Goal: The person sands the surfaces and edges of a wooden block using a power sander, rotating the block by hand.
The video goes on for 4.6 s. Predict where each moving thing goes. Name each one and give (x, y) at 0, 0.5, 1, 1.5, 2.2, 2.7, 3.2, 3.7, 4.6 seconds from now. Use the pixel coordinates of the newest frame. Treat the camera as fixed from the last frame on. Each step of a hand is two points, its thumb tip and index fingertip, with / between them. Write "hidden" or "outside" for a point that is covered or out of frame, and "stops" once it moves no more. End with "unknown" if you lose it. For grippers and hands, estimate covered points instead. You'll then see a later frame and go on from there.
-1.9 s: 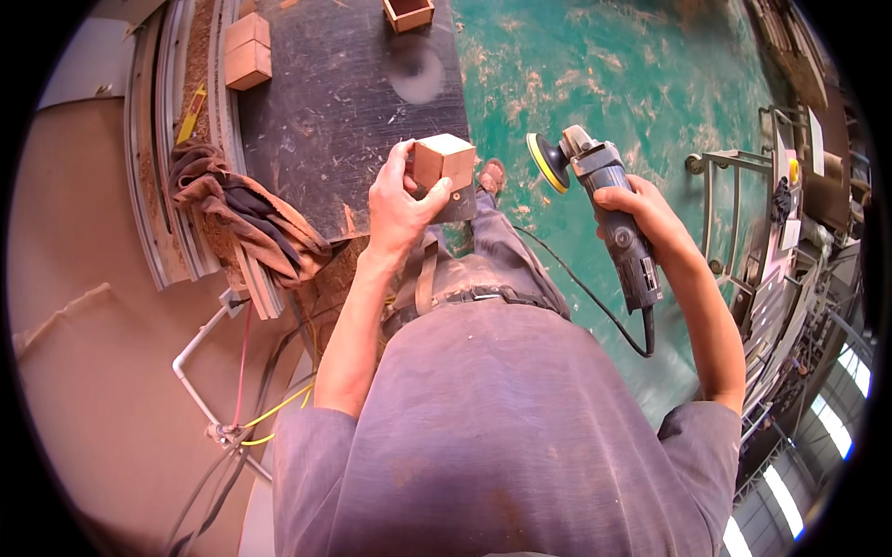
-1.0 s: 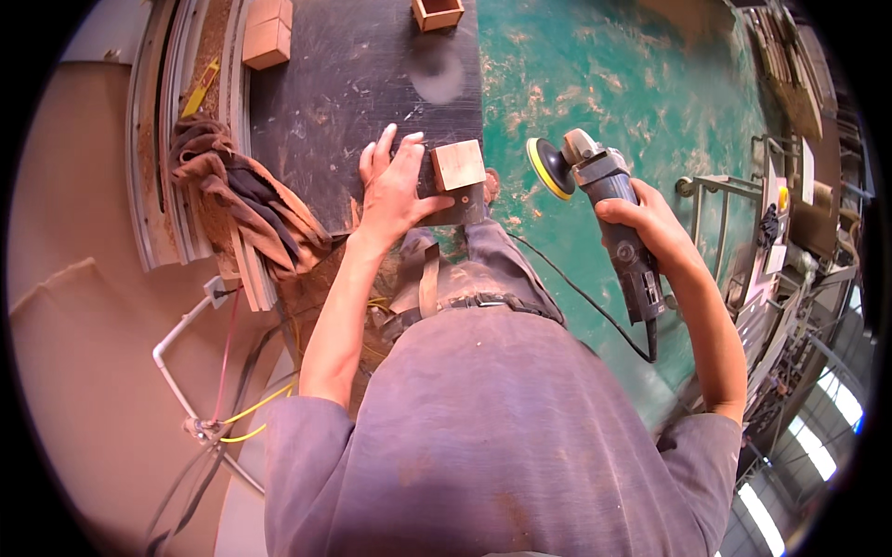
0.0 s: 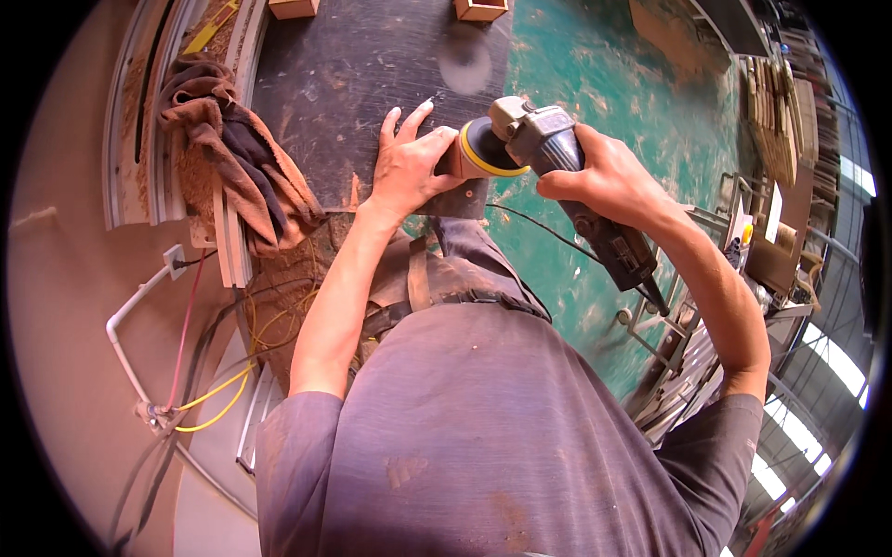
power sander with yellow disc: (571, 184) (631, 206) (610, 192) (581, 181) (631, 213) (625, 203) (584, 181) (600, 190) (614, 197)
wooden cube block: (461, 159) (474, 146) (480, 149) (475, 157) (480, 144) (477, 153) (478, 156) (485, 152) (467, 153)
left hand: (458, 174)/(457, 133) (467, 170)/(445, 128) (460, 171)/(465, 114) (468, 170)/(480, 122) (476, 173)/(466, 129) (449, 166)/(457, 107) (468, 169)/(478, 122) (468, 167)/(473, 125) (442, 168)/(451, 111)
right hand: (547, 185)/(573, 165) (610, 199)/(620, 189) (588, 180)/(596, 174) (551, 172)/(571, 163) (614, 199)/(618, 195) (607, 190)/(609, 185) (555, 172)/(570, 165) (577, 182)/(591, 174) (594, 183)/(598, 176)

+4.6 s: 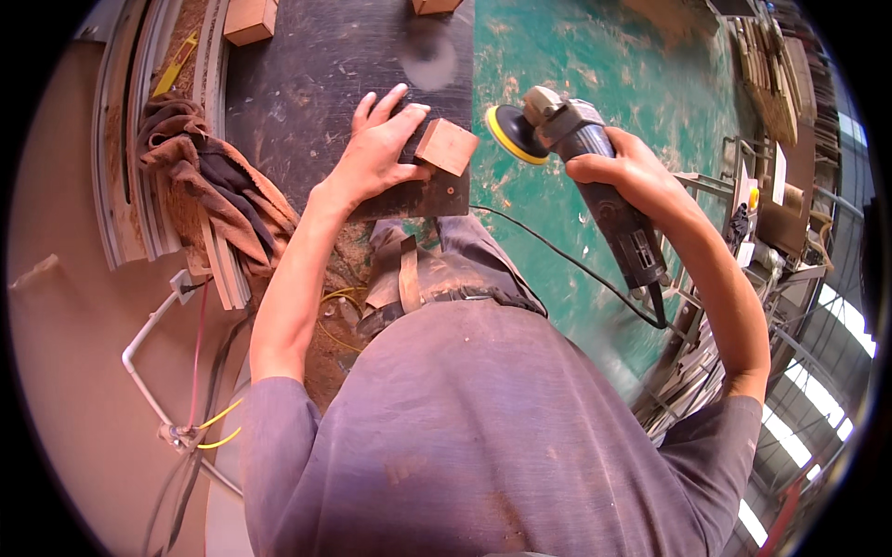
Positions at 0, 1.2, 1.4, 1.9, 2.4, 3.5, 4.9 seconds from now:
power sander with yellow disc: (599, 178) (614, 195) (632, 218) (612, 203) (552, 154) (621, 219) (648, 161)
wooden cube block: (446, 148) (454, 142) (451, 145) (446, 145) (452, 151) (426, 141) (309, 78)
left hand: (423, 166)/(423, 108) (434, 161)/(432, 116) (431, 166)/(431, 117) (479, 170)/(415, 131) (471, 153)/(432, 130) (450, 156)/(392, 131) (333, 99)/(265, 97)
right hand: (574, 166)/(583, 157) (592, 183)/(599, 178) (621, 207)/(623, 208) (600, 192)/(600, 188) (523, 155)/(543, 137) (633, 199)/(607, 207) (658, 141)/(635, 148)

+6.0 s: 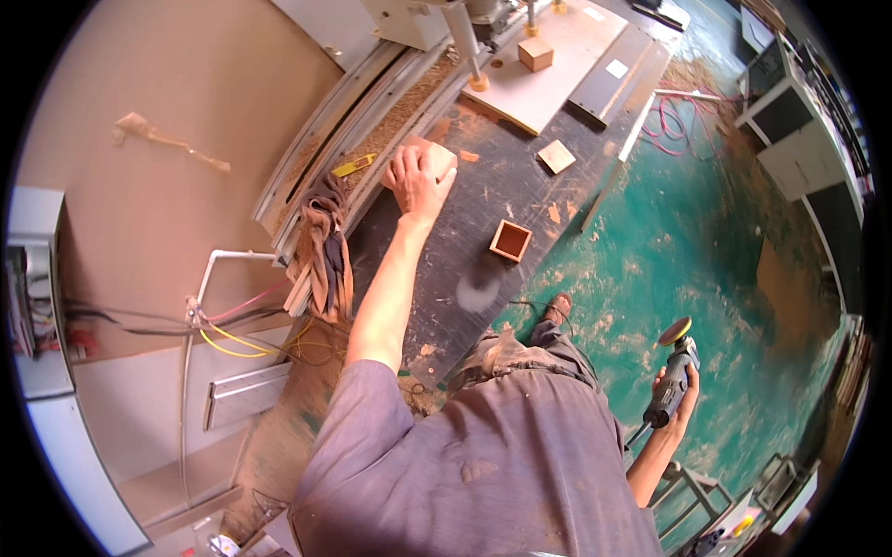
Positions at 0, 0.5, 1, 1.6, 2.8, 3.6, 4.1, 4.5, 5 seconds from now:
power sander with yellow disc: (673, 377) (658, 384) (669, 362) (690, 346) (726, 326) (705, 307) (658, 391) (654, 430) (562, 453)
open-topped wooden box: (510, 241) (510, 241) (508, 239) (469, 224) stops
wooden cube block: (535, 54) (535, 54) (535, 54) (535, 54) (532, 60) (459, 286) (426, 305) (446, 302) (479, 309)
left hand: (450, 170)/(428, 151) (488, 252)/(485, 198) (523, 261)/(502, 217) (531, 293)/(517, 250) (532, 73)/(523, 50) (453, 275)/(450, 265) (433, 342)/(402, 293) (452, 320)/(432, 290) (469, 325)/(471, 293)
right hand: (692, 360)/(670, 362) (677, 368)/(657, 367) (689, 345)/(667, 342) (713, 337)/(688, 321) (744, 314)/(723, 306) (722, 293)/(697, 287) (683, 376)/(655, 365) (676, 420)/(655, 406) (555, 446)/(577, 440)

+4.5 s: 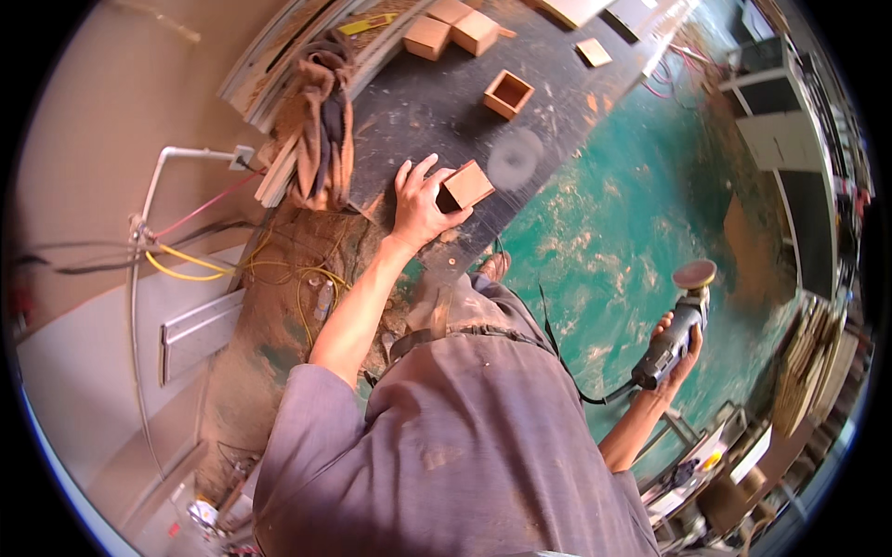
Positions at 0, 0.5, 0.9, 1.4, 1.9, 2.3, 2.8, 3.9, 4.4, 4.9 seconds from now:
power sander with yellow disc: (675, 336) (608, 354) (535, 285) (517, 255) (547, 274) (521, 258) (565, 357) (553, 444) (546, 444) (570, 438)
wooden cube block: (467, 185) (503, 195) (505, 194) (486, 193) (504, 198) (486, 192) (506, 214) (521, 262) (494, 258) (556, 260)
left hand: (470, 208)/(449, 172) (489, 214)/(495, 176) (486, 210)/(498, 176) (483, 209)/(498, 179) (482, 210)/(499, 175) (484, 211)/(499, 177) (484, 222)/(492, 197) (486, 282)/(496, 265) (484, 259)/(495, 250) (534, 274)/(544, 249)
right hand: (696, 325)/(673, 312) (606, 345)/(618, 341) (515, 292)/(559, 272) (496, 261)/(538, 243) (527, 277)/(567, 266) (503, 263)/(545, 250) (589, 341)/(570, 335) (568, 441)/(550, 435) (561, 443)/(543, 439) (587, 438)/(570, 428)

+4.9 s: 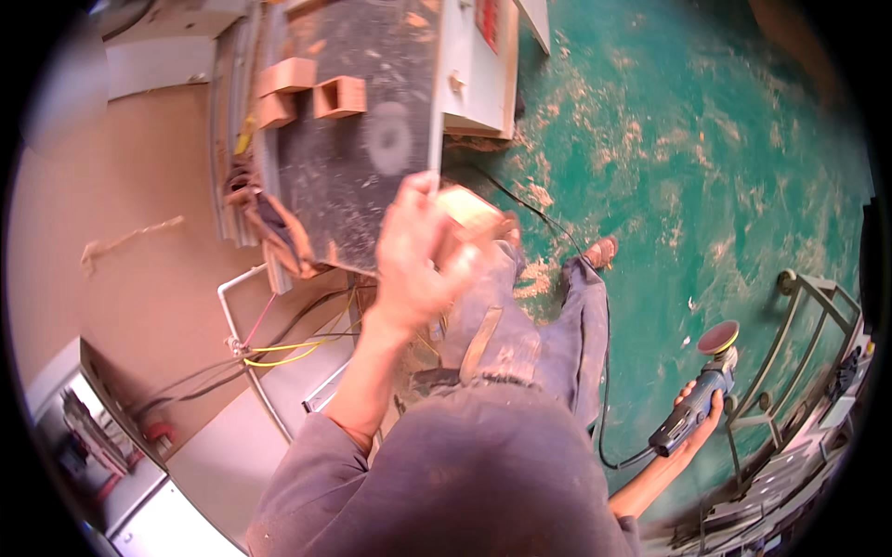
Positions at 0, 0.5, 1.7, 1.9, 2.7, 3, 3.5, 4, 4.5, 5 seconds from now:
power sander with yellow disc: (698, 397) (664, 415) (650, 407) (647, 408) (614, 412) (608, 397) (556, 345) (493, 287) (485, 298) (489, 321)
wooden cube block: (467, 217) (377, 184) (380, 178) (376, 191) (382, 194) (403, 198) (418, 202) stops
left hand: (475, 245)/(464, 209) (404, 213)/(373, 161) (412, 192)/(368, 160) (372, 194)/(373, 161) (371, 212)/(369, 189) (396, 219)/(387, 197) (413, 221)/(403, 204) (418, 224)/(409, 206) stops
right hand: (719, 390)/(697, 381) (693, 412)/(668, 388) (678, 403)/(651, 383) (675, 407)/(648, 388) (644, 402)/(624, 383) (632, 384)/(614, 366) (567, 318)/(558, 305) (482, 247)/(484, 257) (478, 263)/(475, 268) (480, 295)/(483, 293)

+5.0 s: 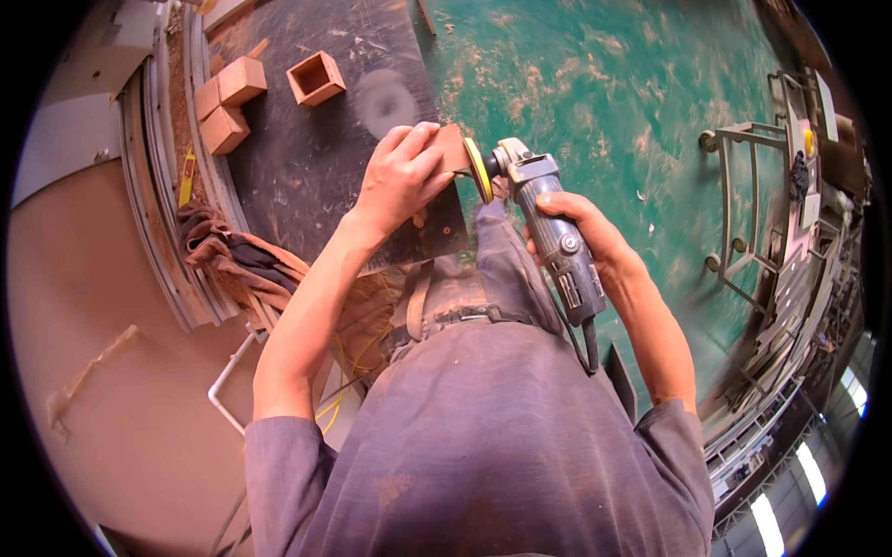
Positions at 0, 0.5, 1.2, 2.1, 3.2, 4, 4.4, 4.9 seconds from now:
power sander with yellow disc: (551, 223) (537, 207) (530, 201) (524, 203) (530, 224) (524, 206) (537, 219) (556, 221)
wooden cube block: (447, 149) (436, 155) hidden (431, 155) (427, 152) (425, 155) (417, 152) (418, 174)
right hand: (541, 199)/(527, 208) (532, 182)/(521, 196) (516, 183)/(510, 194) (513, 182)/(509, 195) (519, 209)/(510, 216) (515, 188)/(506, 197) (532, 201)/(522, 212) (552, 202)/(540, 208)

